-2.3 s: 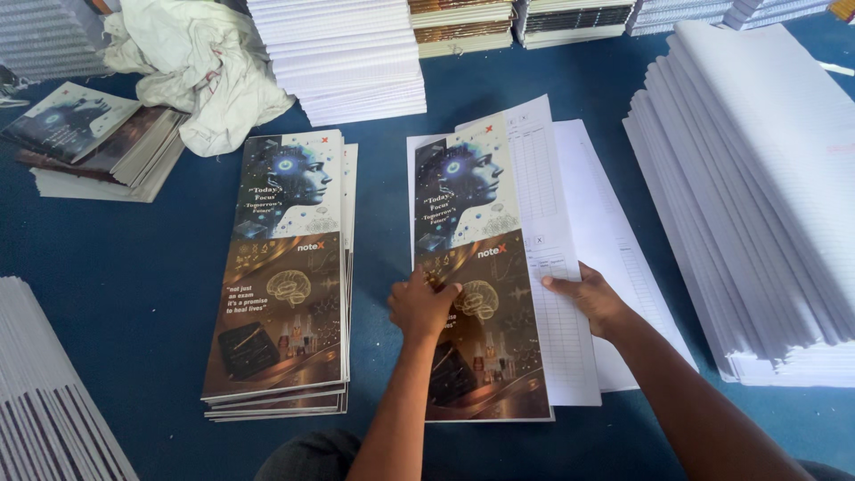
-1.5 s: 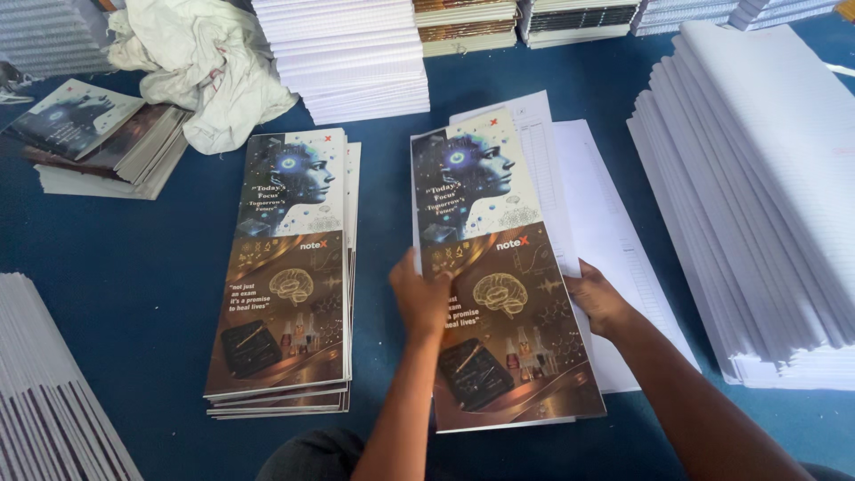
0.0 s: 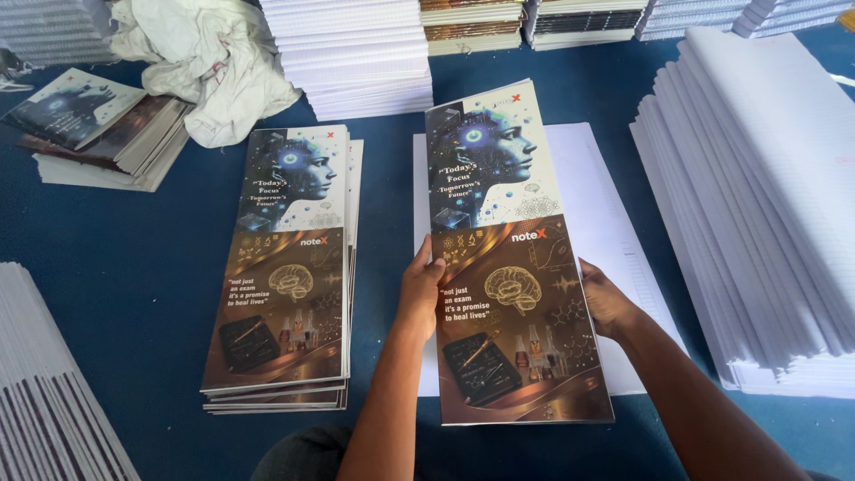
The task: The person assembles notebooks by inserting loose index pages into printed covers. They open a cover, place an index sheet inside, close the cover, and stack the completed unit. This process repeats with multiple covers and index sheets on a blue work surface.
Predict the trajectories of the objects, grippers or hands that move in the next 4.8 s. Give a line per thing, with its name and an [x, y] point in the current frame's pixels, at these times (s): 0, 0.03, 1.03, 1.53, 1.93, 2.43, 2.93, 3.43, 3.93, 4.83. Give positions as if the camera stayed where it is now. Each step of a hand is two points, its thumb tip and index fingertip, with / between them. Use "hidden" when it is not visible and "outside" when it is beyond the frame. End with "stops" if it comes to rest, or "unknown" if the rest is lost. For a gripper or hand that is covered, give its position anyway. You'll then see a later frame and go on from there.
printed noteX notebook cover: [510, 254] [510, 254] [519, 246] [515, 246] [513, 264] [515, 265] [515, 261] [509, 267] [491, 263] [115, 264]
left hand: [441, 261]/[431, 237] [441, 261]/[431, 237] [455, 260]/[441, 235] [474, 276]/[445, 229] [473, 286]/[450, 241] [473, 281]/[447, 243] [466, 288]/[467, 271] [468, 309]/[464, 286] [447, 306]/[444, 278] [59, 338]/[81, 297]
right hand: [553, 270]/[546, 262] [553, 271]/[546, 262] [568, 292]/[575, 268] [554, 283]/[547, 273] [550, 283]/[541, 276] [549, 286]/[541, 297] [550, 284]/[546, 283] [535, 297]/[539, 289] [539, 283]/[532, 284] [268, 275]/[250, 256]

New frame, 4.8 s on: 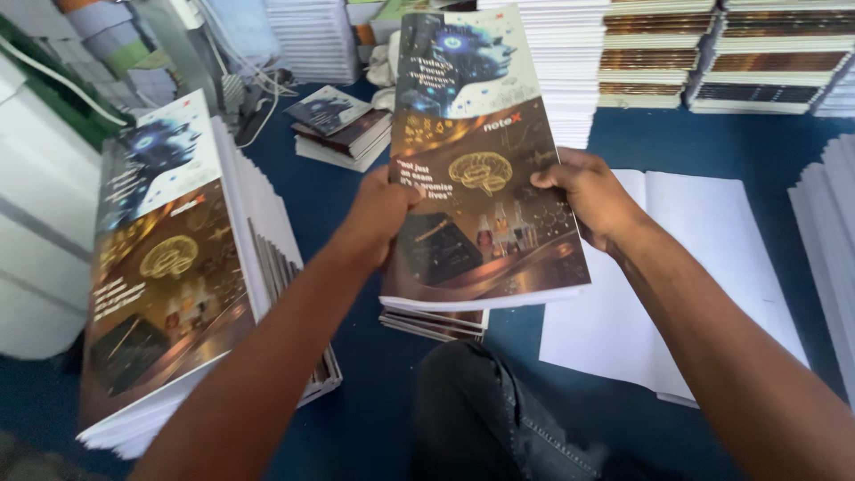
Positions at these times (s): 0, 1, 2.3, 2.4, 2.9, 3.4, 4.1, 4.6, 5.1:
printed noteX notebook cover: [478, 150] [162, 179] [175, 227] [174, 228] [174, 233] [182, 226] stops
left hand: [422, 189]/[429, 174] [83, 248]/[89, 231] [94, 293]/[91, 285] [97, 293]/[93, 284] [106, 298]/[84, 255] [155, 243]/[132, 195] [486, 181]/[485, 154] [562, 276]/[546, 262] [569, 304]/[561, 311]
right hand: [539, 177]/[524, 169] [194, 223]/[184, 198] [218, 271]/[222, 253] [215, 269]/[230, 237] [211, 276]/[227, 220] [251, 238]/[280, 205] [536, 229]/[534, 206] [646, 305]/[654, 281] [641, 362]/[645, 329]

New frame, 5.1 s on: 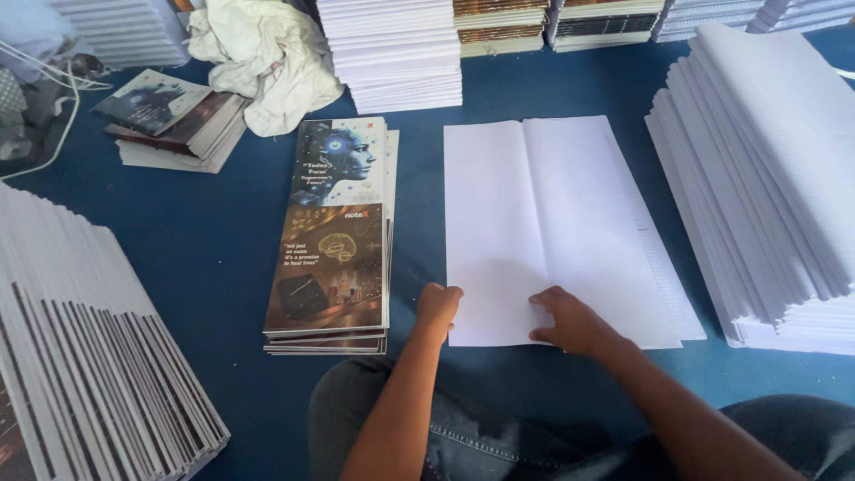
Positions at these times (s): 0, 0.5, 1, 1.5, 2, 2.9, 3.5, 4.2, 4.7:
folded bundle of ruled paper: [799, 131] [799, 131] [799, 131] [799, 131] [799, 131] [799, 131] [799, 131] [811, 156] [794, 158]
left hand: [461, 290]/[456, 298] [481, 284]/[485, 286] [470, 276]/[462, 272] [485, 265]/[470, 274] [472, 285]/[460, 268] [474, 285]/[464, 270] stops
right hand: [534, 336]/[534, 300] [503, 334]/[508, 308] [509, 314]/[517, 313] [503, 313]/[513, 312] [606, 234]/[612, 230] [806, 220]/[819, 193] [791, 196]/[800, 199] [812, 202]/outside [834, 196]/outside

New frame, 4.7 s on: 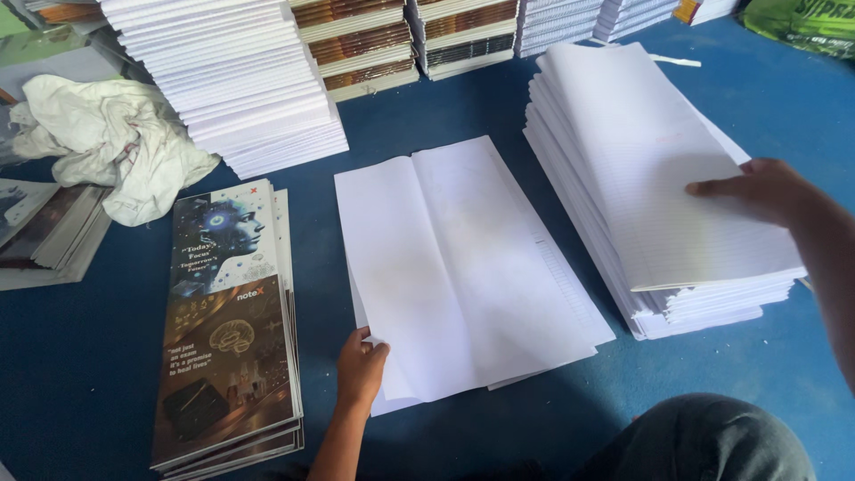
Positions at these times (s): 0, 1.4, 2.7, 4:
white index sheet: [450, 262] [414, 276] [453, 245] [473, 252]
folded bundle of ruled paper: [657, 163] [505, 233] [511, 239] hidden
left hand: [387, 346]/[378, 332] [371, 326]/[376, 305] [478, 305]/[479, 273] [428, 307]/[424, 295]
right hand: [695, 195]/[735, 193] [533, 244]/[536, 222] [523, 250]/[531, 233] [496, 240]/[494, 243]

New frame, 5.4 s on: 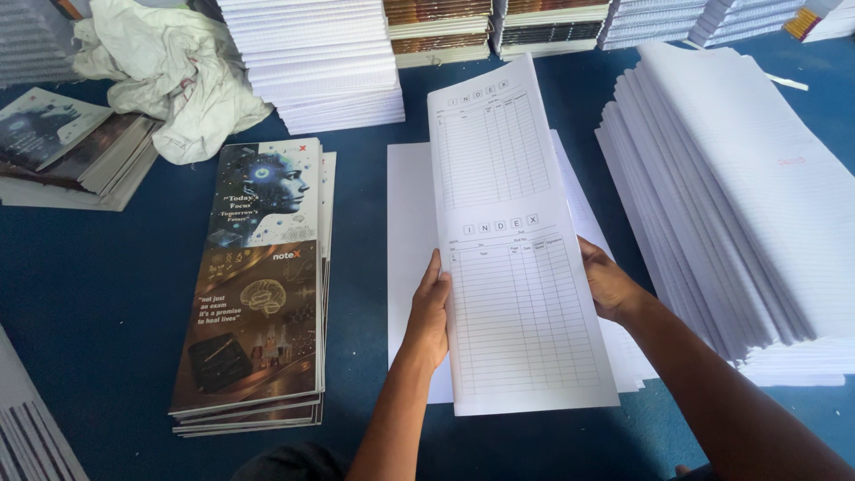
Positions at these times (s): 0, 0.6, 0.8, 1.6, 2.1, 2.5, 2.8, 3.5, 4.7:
white index sheet: [512, 238] [509, 236] [509, 234] [506, 262] [507, 269] [509, 270] [508, 274] [506, 278] [528, 262]
left hand: [450, 270]/[441, 255] [448, 268]/[441, 253] [451, 269]/[447, 254] [469, 289]/[473, 288] [471, 289]/[476, 290] [470, 288]/[477, 291] [473, 292]/[476, 294] [473, 309]/[473, 308] [339, 311]/[276, 291]
right hand: [551, 253]/[539, 238] [547, 258]/[537, 241] [548, 257]/[537, 241] [541, 267]/[532, 262] [566, 246]/[548, 273] [546, 271]/[549, 289] [566, 241]/[547, 280] [532, 293]/[532, 280] [553, 286]/[557, 272]

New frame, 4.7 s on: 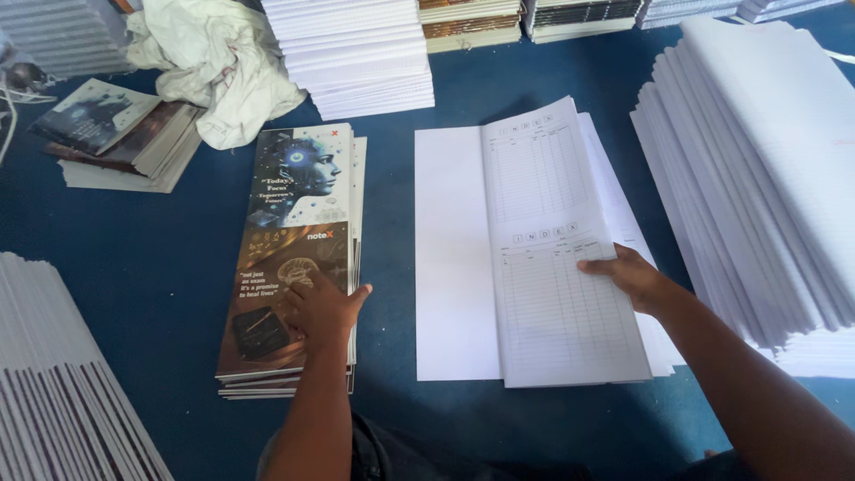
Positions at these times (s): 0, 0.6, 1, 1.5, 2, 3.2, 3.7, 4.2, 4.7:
white index sheet: [553, 243] [552, 243] [552, 246] [554, 244] [569, 234] [568, 232] [580, 234] [580, 226] [579, 225]
printed noteX notebook cover: [291, 246] [328, 240] [387, 222] [448, 235] [447, 244] [494, 232] [511, 239] [512, 235] [512, 231]
left hand: [368, 288]/[309, 268] [392, 287]/[373, 290] [436, 273]/[418, 279] [512, 278]/[496, 284] [501, 290]/[491, 297] [552, 289]/[544, 281] [472, 274]/[452, 252] [453, 271]/[446, 251] [453, 272]/[447, 251]
right hand: [578, 267]/[582, 254] [576, 266]/[580, 253] [573, 266]/[579, 254] [575, 266]/[581, 256] [595, 246]/[600, 235] [558, 257]/[554, 246] stops

